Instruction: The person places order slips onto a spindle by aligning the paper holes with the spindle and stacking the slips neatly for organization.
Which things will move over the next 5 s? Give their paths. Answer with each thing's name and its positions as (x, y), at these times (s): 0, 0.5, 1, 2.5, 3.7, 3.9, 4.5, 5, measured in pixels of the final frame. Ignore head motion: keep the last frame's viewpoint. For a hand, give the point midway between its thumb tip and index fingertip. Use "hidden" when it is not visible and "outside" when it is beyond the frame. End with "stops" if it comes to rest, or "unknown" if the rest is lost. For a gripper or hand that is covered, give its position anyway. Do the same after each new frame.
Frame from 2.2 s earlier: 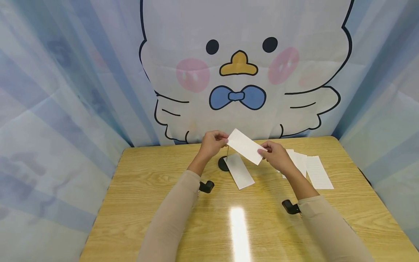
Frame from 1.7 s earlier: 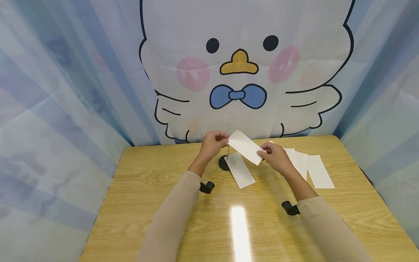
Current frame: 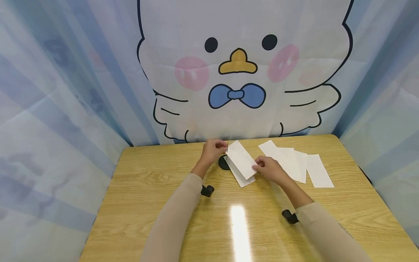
white paper order slip: (242, 159) (240, 165) (240, 168) stops
left hand: (229, 147) (228, 151) (228, 154) (225, 154) (226, 160) stops
right hand: (254, 165) (252, 172) (252, 174) (276, 164) (319, 168) (324, 171) (326, 177) (324, 179)

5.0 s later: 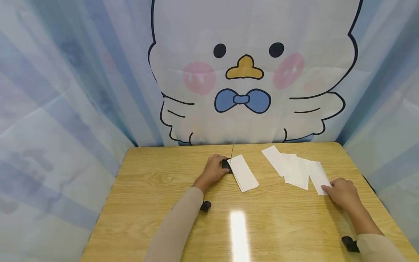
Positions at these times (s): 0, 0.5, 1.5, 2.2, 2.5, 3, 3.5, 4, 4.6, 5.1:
white paper order slip: (319, 178) (317, 176) (321, 177) (320, 170) (318, 166) (309, 159) (300, 152) (290, 144) (274, 138) (264, 138)
left hand: (229, 163) (229, 163) (230, 163) (230, 163) (229, 162) (226, 153) (228, 144) (237, 136) (247, 132) (244, 129)
right hand: (327, 185) (327, 184) (330, 181) (332, 173) (328, 170) (320, 163) (311, 155) (300, 148) (285, 142) (274, 142)

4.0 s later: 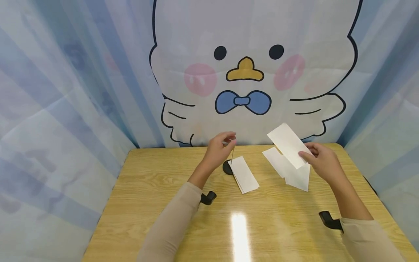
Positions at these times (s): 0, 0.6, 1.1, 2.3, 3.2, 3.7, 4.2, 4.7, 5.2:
white paper order slip: (290, 146) (275, 140) (264, 139) (253, 147) (250, 153) (249, 154) (249, 156) (248, 157) (248, 160)
left hand: (238, 137) (247, 133) (245, 130) (237, 137) (236, 141) (235, 142) (236, 143) stops
right hand: (300, 149) (285, 143) (274, 143) (262, 151) (258, 157) (257, 158) (256, 161) (256, 163) (255, 166)

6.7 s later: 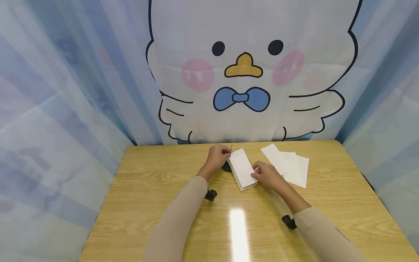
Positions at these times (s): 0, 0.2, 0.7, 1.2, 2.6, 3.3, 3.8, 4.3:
left hand: (232, 153) (232, 154) (232, 155) (232, 157) (227, 157) (229, 162) stops
right hand: (252, 171) (253, 173) (253, 175) (253, 176) (269, 170) (295, 165) (304, 170) (306, 174)

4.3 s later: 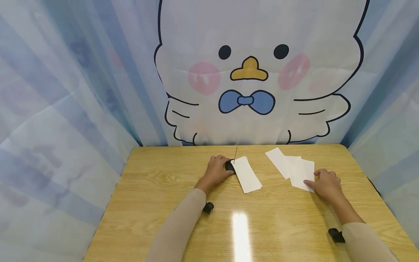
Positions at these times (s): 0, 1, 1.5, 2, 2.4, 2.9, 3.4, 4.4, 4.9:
white paper order slip: (304, 174) (306, 174) (307, 174) (306, 173) (307, 173) (307, 171) (303, 170) (307, 158) (303, 148)
left hand: (233, 165) (233, 164) (233, 164) (233, 164) (233, 165) (233, 164) (233, 164) (230, 157) (230, 147)
right hand: (311, 178) (315, 179) (315, 178) (315, 176) (315, 176) (314, 179) (313, 172) (318, 160) (313, 151)

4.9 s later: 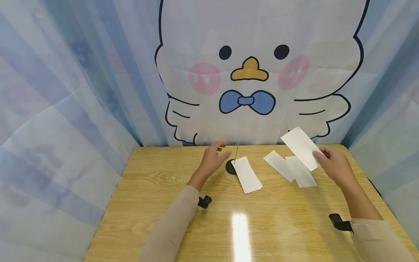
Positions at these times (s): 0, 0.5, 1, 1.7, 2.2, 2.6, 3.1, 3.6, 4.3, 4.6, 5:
white paper order slip: (303, 148) (289, 141) (277, 139) (262, 142) (258, 145) (256, 148) (254, 152) (253, 154) stops
left hand: (230, 147) (235, 137) (244, 133) (244, 134) (242, 135) (241, 136) (241, 139) (240, 142) stops
right hand: (313, 151) (300, 144) (288, 141) (272, 144) (268, 148) (265, 153) (262, 157) stops

